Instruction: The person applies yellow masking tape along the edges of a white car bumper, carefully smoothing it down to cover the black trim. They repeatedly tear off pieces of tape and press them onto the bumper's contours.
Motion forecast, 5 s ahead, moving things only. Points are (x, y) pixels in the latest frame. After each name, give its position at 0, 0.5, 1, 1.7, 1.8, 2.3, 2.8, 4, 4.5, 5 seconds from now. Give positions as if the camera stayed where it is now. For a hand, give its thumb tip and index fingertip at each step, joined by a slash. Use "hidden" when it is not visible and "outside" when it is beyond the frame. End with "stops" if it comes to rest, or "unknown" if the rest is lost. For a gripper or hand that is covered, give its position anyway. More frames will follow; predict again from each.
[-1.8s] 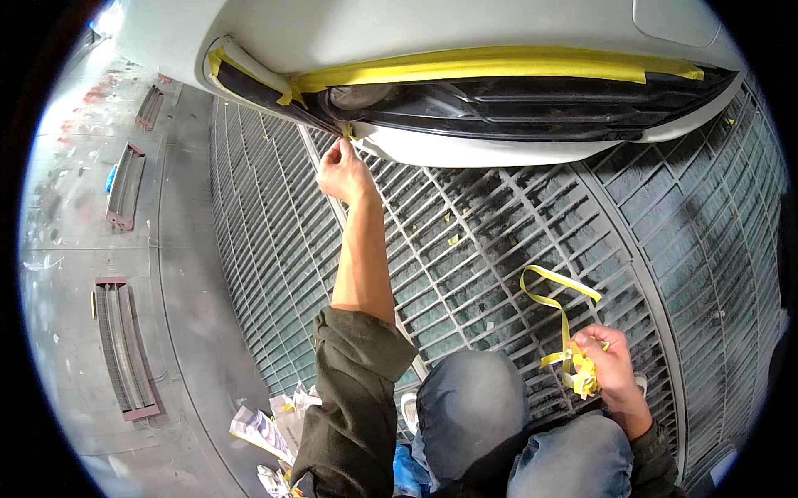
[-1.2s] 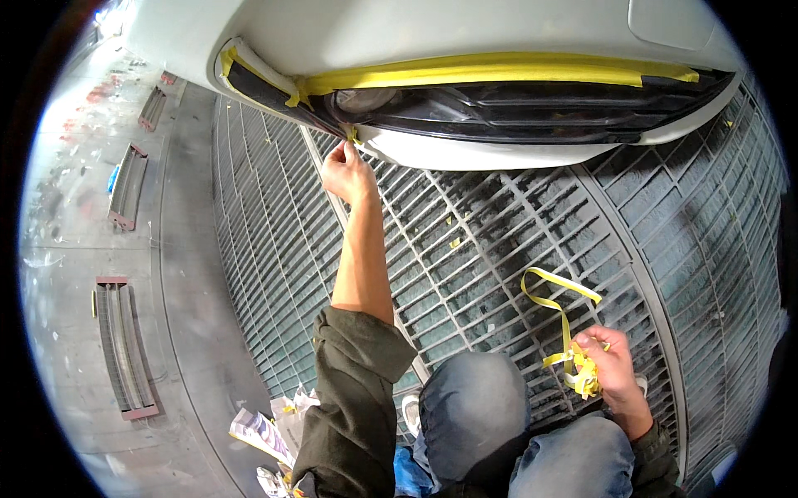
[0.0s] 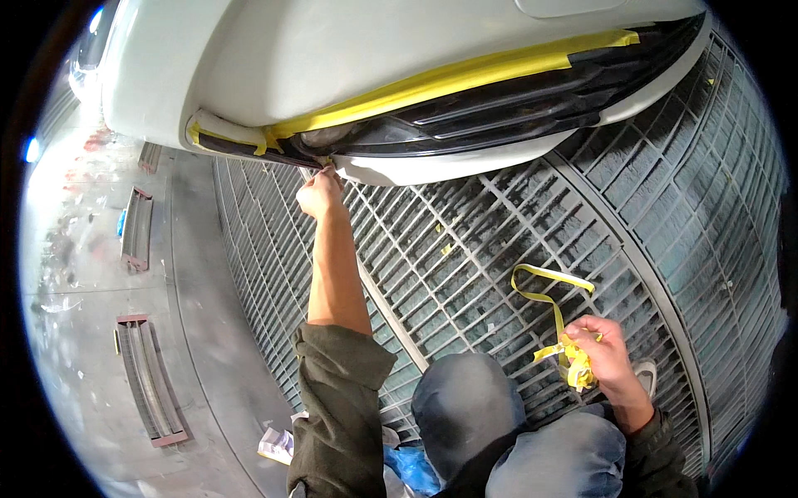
crumpled wad of yellow masking tape: (575, 364) (573, 363) (574, 367) (522, 350) (545, 341) (542, 354) (544, 357) (527, 345) (531, 350) (541, 352)
small scrap of yellow masking tape: (328, 164) (324, 163) (314, 167) (496, 329) hidden hidden hidden hidden hidden hidden
left hand: (329, 166)/(330, 172) (320, 165)/(321, 166) (310, 174)/(315, 172) (472, 303)/(472, 294) (404, 231)/(409, 231) (325, 160)/(329, 162) (317, 162)/(316, 167) (343, 179)/(335, 174) (335, 162)/(327, 173) (331, 163)/(328, 173)
right hand: (571, 331)/(563, 339) (564, 333)/(557, 340) (567, 334)/(559, 343) (515, 319)/(508, 321) (534, 316)/(526, 316) (532, 329)/(526, 332) (532, 330)/(525, 334) (521, 323)/(513, 320) (522, 331)/(514, 327) (534, 330)/(527, 329)

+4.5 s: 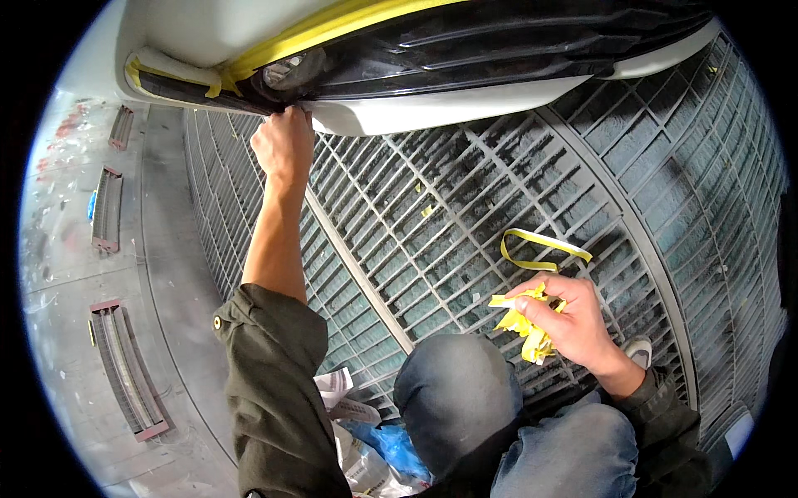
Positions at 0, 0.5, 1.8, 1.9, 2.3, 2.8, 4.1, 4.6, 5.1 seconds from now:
crumpled wad of yellow masking tape: (531, 326) (541, 328) (515, 332) (517, 332) (520, 316) (517, 338) (574, 348) (581, 352) (580, 355)
left hand: (303, 113)/(295, 125) (299, 114)/(295, 127) (304, 120)/(300, 113) (305, 118)/(302, 113) (437, 242)/(443, 231) (489, 319)/(492, 300) (298, 116)/(296, 115) (299, 116)/(295, 118) (302, 122)/(295, 123)
right hand: (521, 304)/(510, 299) (534, 303)/(524, 302) (501, 310)/(485, 293) (504, 308)/(488, 291) (506, 289)/(490, 261) (493, 312)/(510, 321) (570, 306)/(576, 331) (576, 312)/(580, 334) (574, 313)/(580, 335)

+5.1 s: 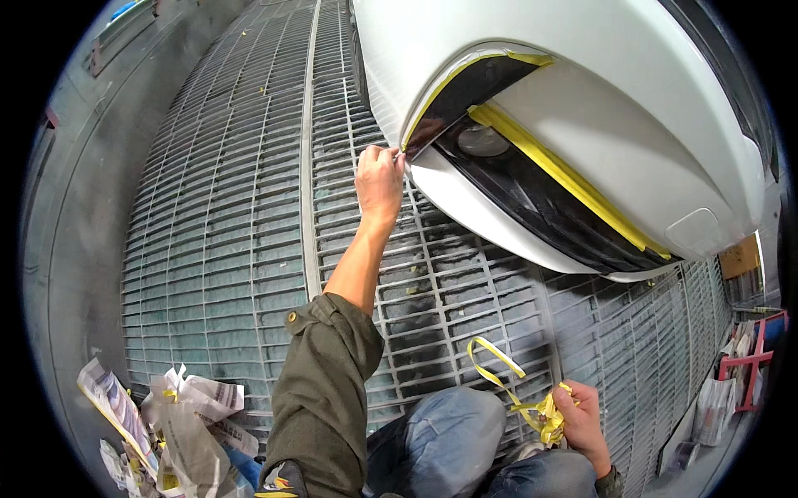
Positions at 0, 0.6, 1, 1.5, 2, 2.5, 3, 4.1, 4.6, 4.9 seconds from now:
crumpled wad of yellow masking tape: (549, 418) (549, 421) (546, 410) (558, 386) (584, 388) (540, 380) (521, 373) (519, 393) (526, 415) (514, 423)
long strip of yellow masking tape: (444, 81) (443, 86) (445, 77) (609, 252) (670, 267) (593, 258) (572, 262) (570, 282) (570, 344) (570, 373)
left hand: (401, 158)/(395, 153) (397, 151)/(391, 150) (408, 165)/(411, 166) (531, 391)/(540, 383) (539, 388)/(539, 358) (533, 98)/(515, 81) (512, 111)/(510, 88) (489, 159)/(473, 173) (424, 217)/(412, 212) (478, 73)/(463, 60)
right hand: (553, 392)/(548, 407) (553, 393)/(546, 408) (550, 386)/(539, 399) (557, 357)/(531, 347) (585, 369)/(565, 371) (543, 362)/(522, 365) (522, 353)/(503, 355) (515, 378)/(503, 384) (521, 401)/(514, 407) (511, 414)/(504, 418)

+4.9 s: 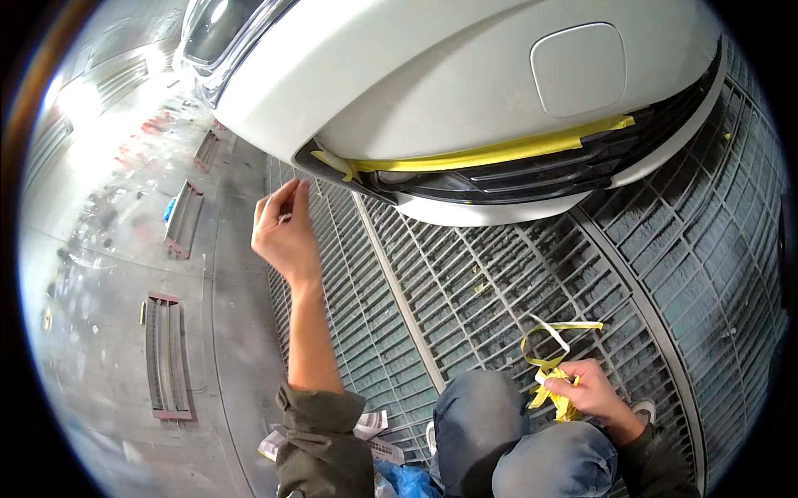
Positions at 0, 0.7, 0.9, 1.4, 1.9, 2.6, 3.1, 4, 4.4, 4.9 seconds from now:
crumpled wad of yellow masking tape: (557, 393) (555, 397) (554, 395) (554, 393) (553, 393) (553, 394) (553, 394) (536, 388) (519, 398) (532, 380)
short piece of yellow masking tape: (325, 159) (323, 163) (322, 164) (329, 165) (327, 164) (331, 165) (334, 165) (369, 200) (367, 196) (396, 219)
left hand: (303, 186)/(296, 185) (314, 159)/(311, 165) (311, 170)/(307, 172) (313, 161)/(308, 166) (309, 159)/(305, 164) (329, 168)/(322, 169) (325, 167)/(316, 165) (387, 225)/(381, 228) (381, 213)/(377, 217) (396, 254)/(393, 260)
right hand: (546, 385)/(548, 390) (546, 388)/(548, 394) (545, 387)/(545, 393) (545, 385)/(544, 390) (544, 384)/(544, 391) (545, 384)/(544, 390) (545, 384)/(544, 392) (525, 377)/(532, 383) (500, 382)/(509, 391) (510, 365)/(509, 372)

